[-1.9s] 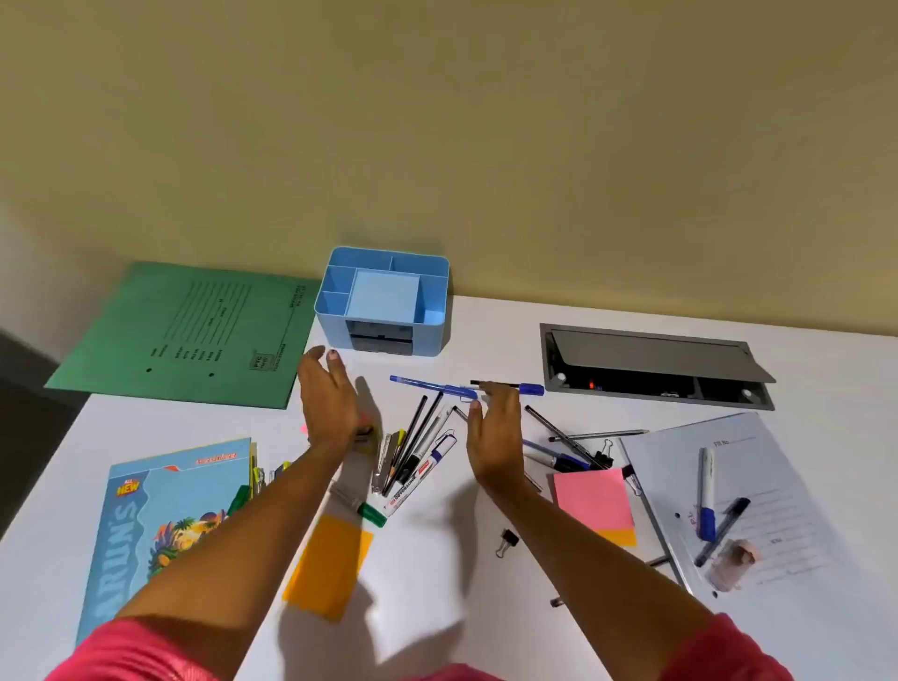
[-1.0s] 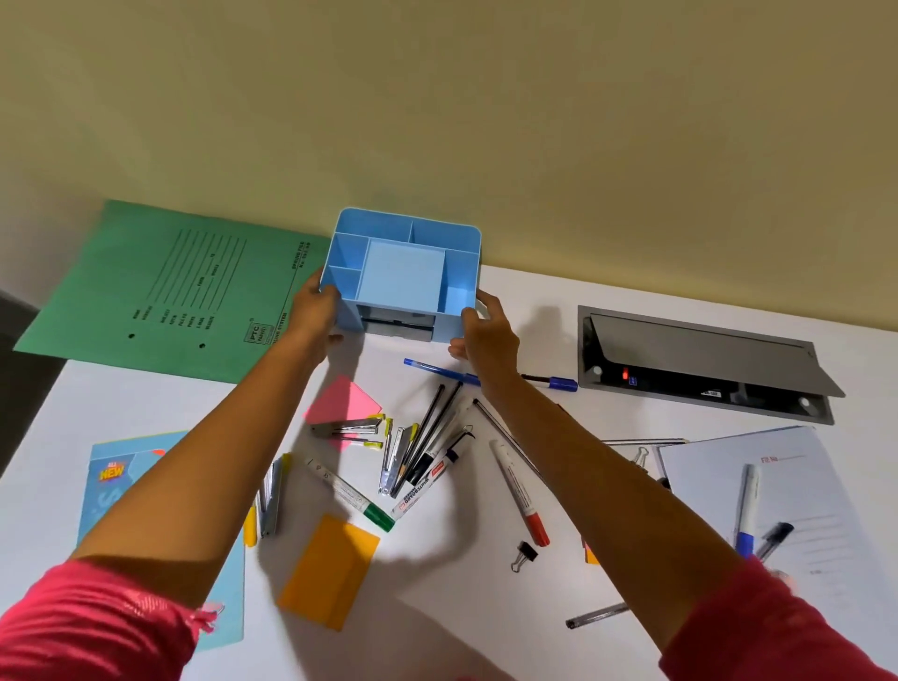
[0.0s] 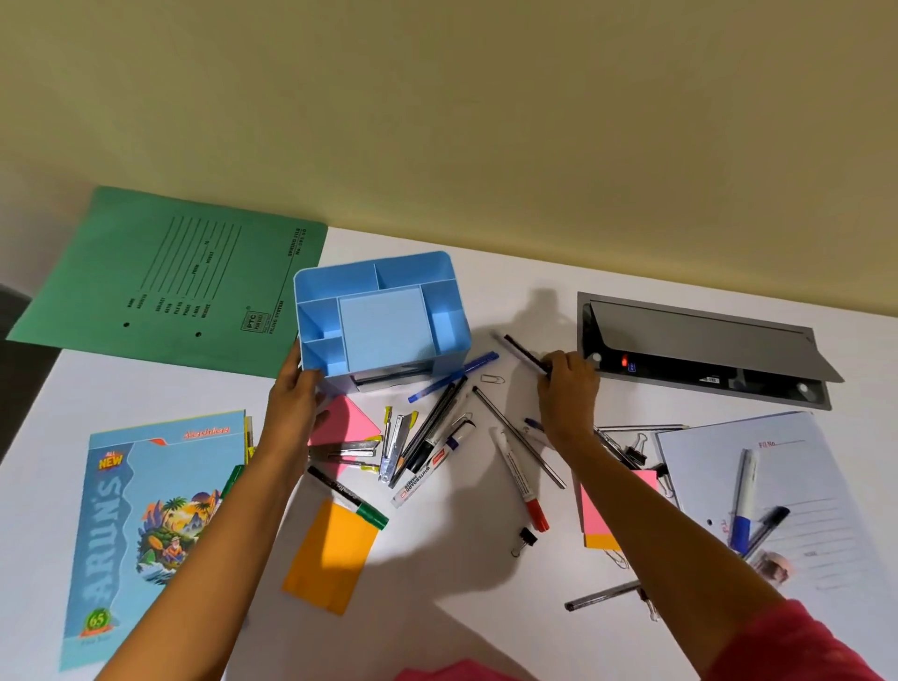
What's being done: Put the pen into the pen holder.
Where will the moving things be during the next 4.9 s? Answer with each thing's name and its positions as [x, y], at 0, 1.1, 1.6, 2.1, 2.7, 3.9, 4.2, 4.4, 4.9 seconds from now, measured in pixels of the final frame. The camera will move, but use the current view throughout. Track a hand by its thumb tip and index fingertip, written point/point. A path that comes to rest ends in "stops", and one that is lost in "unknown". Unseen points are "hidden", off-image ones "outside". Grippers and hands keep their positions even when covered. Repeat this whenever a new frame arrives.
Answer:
dark marker with blue cap: [529, 355] [441, 345] [444, 363] [448, 366] [466, 371] stops
white marker with red cap: [519, 480] [519, 480] [519, 480] [519, 480] [521, 469] [439, 359] [447, 369] stops
dark marker with black cap: [586, 459] [586, 459] [586, 459] [586, 459] [586, 459] [586, 459] [586, 459] [577, 454] [557, 444]
left hand: [315, 372]/[309, 336] [301, 376]/[281, 333] [448, 370]/[445, 343] [447, 368]/[445, 355] [444, 376]/[436, 348] [431, 380]/[429, 350] [440, 379]/[436, 352] [441, 380]/[438, 353] [435, 387]/[436, 361]
right hand: [540, 376]/[546, 364] [432, 348]/[439, 331] [474, 364]/[473, 352] [543, 469]/[546, 457] [534, 487]/[541, 479] [427, 373]/[441, 347] [463, 359]/[471, 346] [542, 400]/[537, 389] [580, 480]/[586, 468]

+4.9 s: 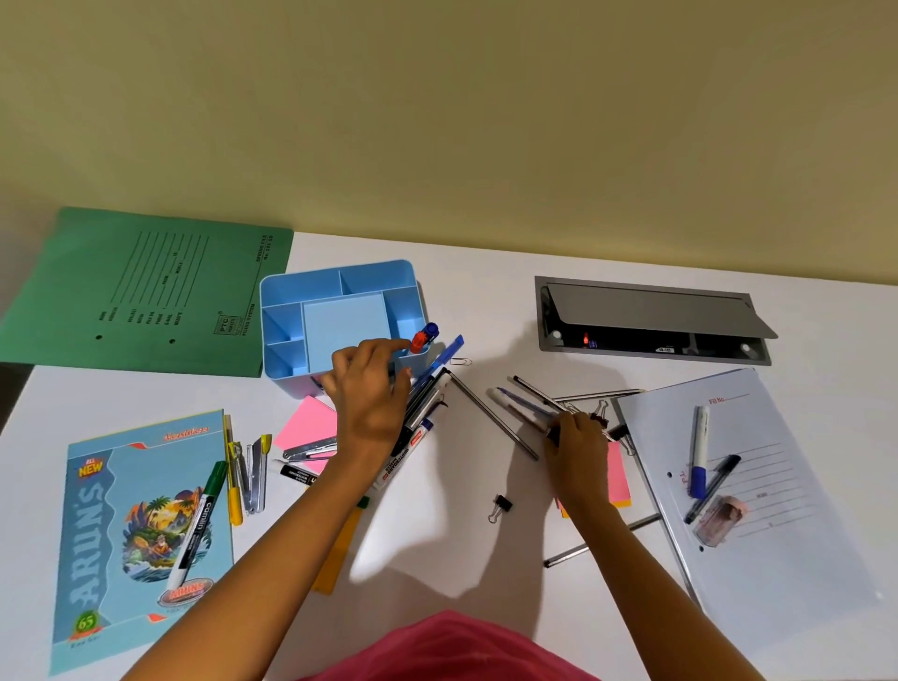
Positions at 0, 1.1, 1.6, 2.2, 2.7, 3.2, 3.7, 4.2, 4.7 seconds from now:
dark marker with black cap: [526, 417] [411, 324] [422, 327] stops
white labelled marker with blue cap: [407, 449] [407, 449] [407, 449] [407, 449] [439, 447] [464, 307] [415, 325] stops
white marker with black cap: [418, 418] [418, 418] [418, 418] [418, 418] [418, 418] [418, 418] [418, 418] [418, 418] [431, 435]
left hand: [402, 367]/[402, 342] [396, 345]/[395, 323] [396, 366]/[402, 326] [372, 388]/[395, 338] [391, 378]/[395, 326] [389, 374]/[382, 325] [396, 351]/[390, 325] [387, 365]/[389, 320] [390, 366]/[391, 323]
right hand: [549, 448]/[554, 436] [403, 340]/[411, 322] [460, 327]/[458, 309] [439, 434]/[427, 417] [469, 447]/[469, 434] [499, 301]/[505, 292] [414, 314]/[416, 306] [457, 380]/[447, 366] [453, 444]/[453, 420]

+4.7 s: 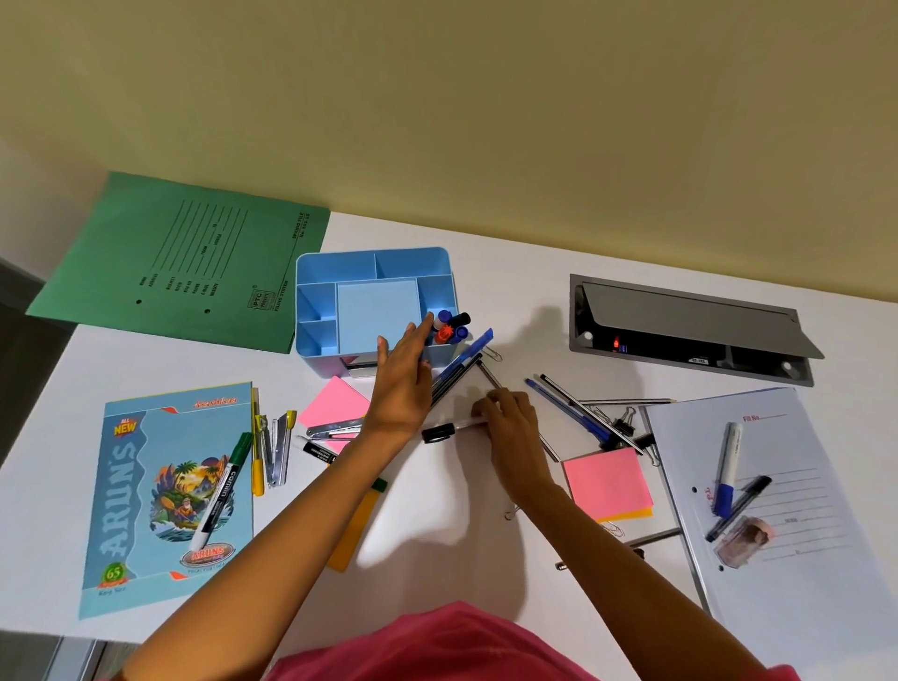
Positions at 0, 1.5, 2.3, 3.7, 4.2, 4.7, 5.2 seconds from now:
white marker with black cap: [457, 427] [453, 311] [463, 321] [463, 321] [463, 321] [463, 321] hidden
white marker with blue cap: [728, 469] [728, 469] [728, 469] [621, 402] [536, 280] [462, 293] [442, 304]
left hand: [419, 354]/[424, 311] [420, 330]/[436, 296] [423, 361]/[428, 314] [428, 376]/[431, 318] [449, 369]/[435, 306] [427, 369]/[419, 314] [338, 412]/[341, 368]
right hand: [474, 437]/[476, 413] [441, 298]/[440, 298] [657, 448]/[668, 431] [602, 402]/[605, 401] [522, 274]/[519, 275] [475, 271]/[469, 264] [449, 293]/[448, 282]

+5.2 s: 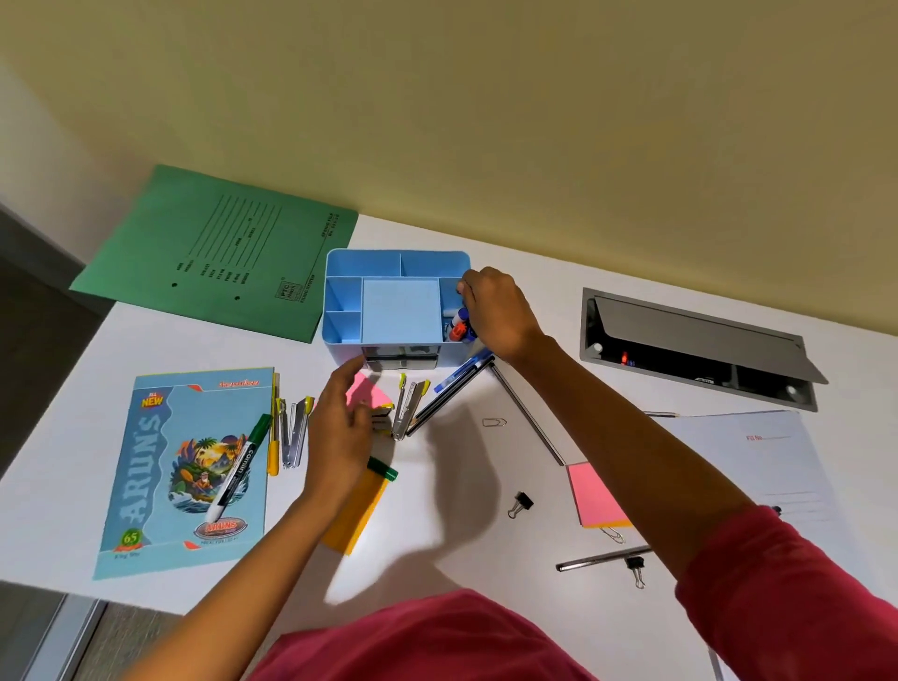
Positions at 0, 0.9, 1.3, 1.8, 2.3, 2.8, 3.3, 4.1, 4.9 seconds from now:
marker with green cap: [365, 461] [365, 461] [349, 456] [374, 410] [446, 291] [445, 296] [431, 315] stops
marker with green cap: [239, 468] [247, 455] [233, 457] [226, 448] [257, 418] [285, 403] [383, 372] [448, 299] [450, 284]
left hand: [357, 398]/[362, 356] [258, 469]/[240, 453] [231, 475]/[218, 465] [228, 464]/[223, 453] [257, 432]/[254, 416] [288, 412]/[284, 400] [378, 379]/[382, 376] [420, 332]/[414, 293] [459, 332]/[439, 281]
right hand: [468, 294]/[467, 283] [385, 427]/[383, 427] [369, 473]/[375, 449] [408, 397]/[415, 388] [484, 266]/[470, 255] [468, 266]/[472, 267] [374, 364]/[381, 357] [456, 277]/[452, 281] [456, 302]/[472, 277]

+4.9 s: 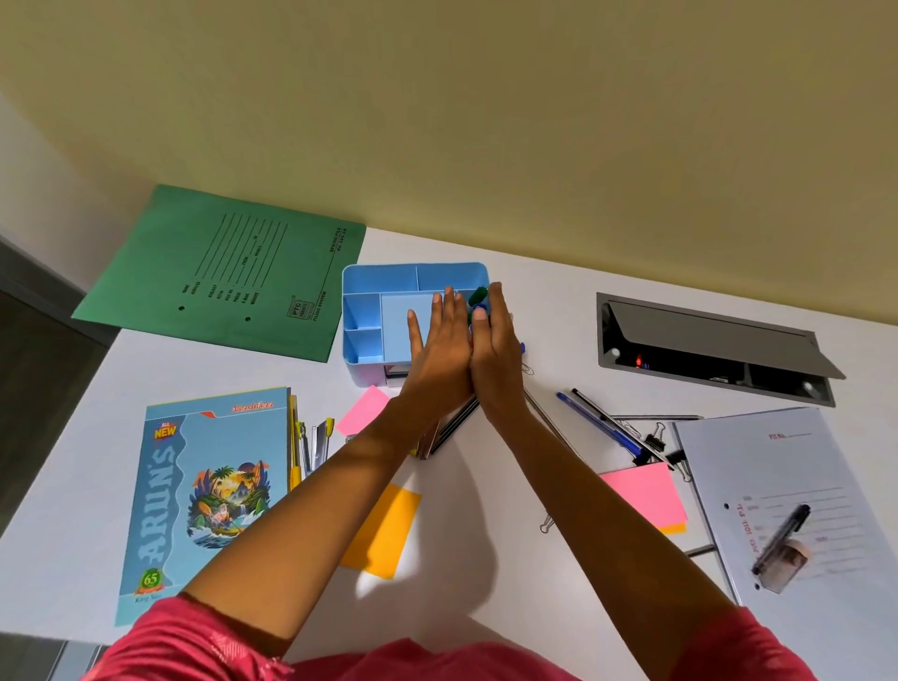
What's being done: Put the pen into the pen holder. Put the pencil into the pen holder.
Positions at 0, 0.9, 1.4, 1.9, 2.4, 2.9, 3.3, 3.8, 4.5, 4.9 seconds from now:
marker with green cap: [477, 298] [466, 306] [476, 318] [487, 332] stops
blue ballpoint pen: [479, 400] [479, 400] [479, 400] [479, 400] [485, 401] [470, 429] [386, 390] [357, 328] [375, 330] [375, 330]
left hand: [484, 345]/[461, 294] [454, 348]/[431, 304] [420, 364]/[429, 333] [377, 446]/[382, 425] [372, 458]/[376, 438] [436, 429]/[437, 394] [402, 384]/[400, 370] [376, 327]/[364, 317] [300, 434]/[292, 429] [295, 484]/[291, 474]
right hand: [482, 315]/[496, 289] [463, 299]/[468, 300] [469, 310]/[478, 302] [527, 379]/[521, 351] [526, 399]/[523, 381] [491, 428]/[497, 415] [443, 411]/[445, 391] [446, 441]/[445, 427] [441, 448]/[440, 437] [420, 473]/[417, 463]

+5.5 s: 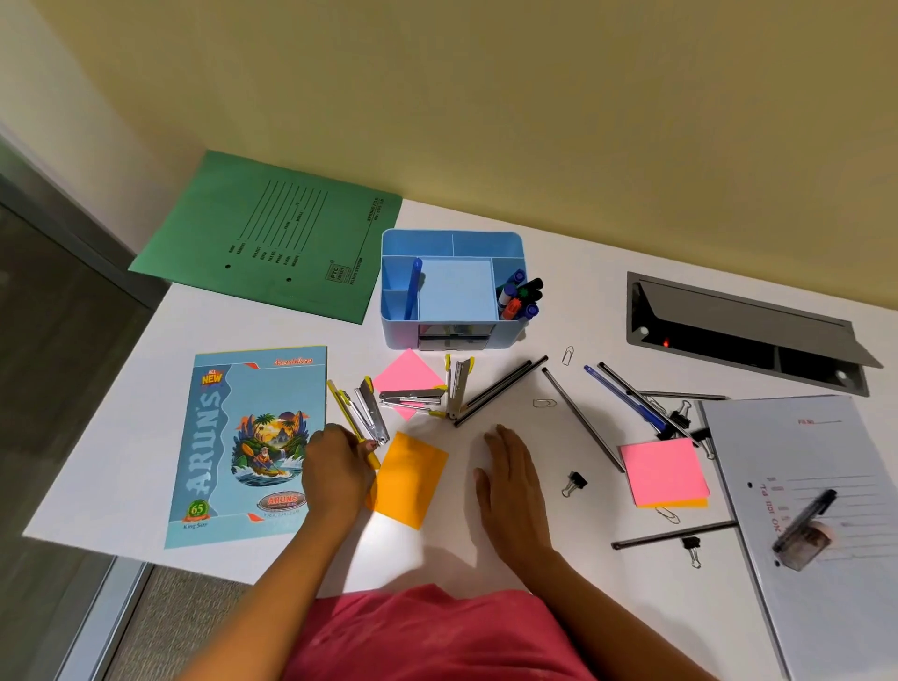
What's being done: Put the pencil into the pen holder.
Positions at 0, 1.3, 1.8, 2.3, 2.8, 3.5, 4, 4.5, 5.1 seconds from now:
yellow pen: [354, 424] [401, 324] [394, 285] [392, 308] [384, 307] stops
blue capped ballpoint pen: [626, 397] [626, 397] [626, 397] [626, 397] [626, 397] [613, 396] [486, 311] [407, 301] [381, 312]
left hand: [369, 439]/[357, 446] [361, 311]/[378, 304] [339, 279]/[368, 258] [386, 313]/[380, 276] [496, 507]/[488, 454] [464, 508]/[457, 461] [454, 508]/[453, 461] [453, 508]/[450, 464] [444, 510]/[443, 464]
right hand: [484, 467]/[490, 436] [496, 470]/[509, 430] [497, 470]/[510, 430] [497, 467]/[509, 429] [608, 436]/[604, 414] [638, 427]/[638, 414] [545, 320]/[532, 306] [428, 337]/[410, 292] [602, 456]/[588, 435]

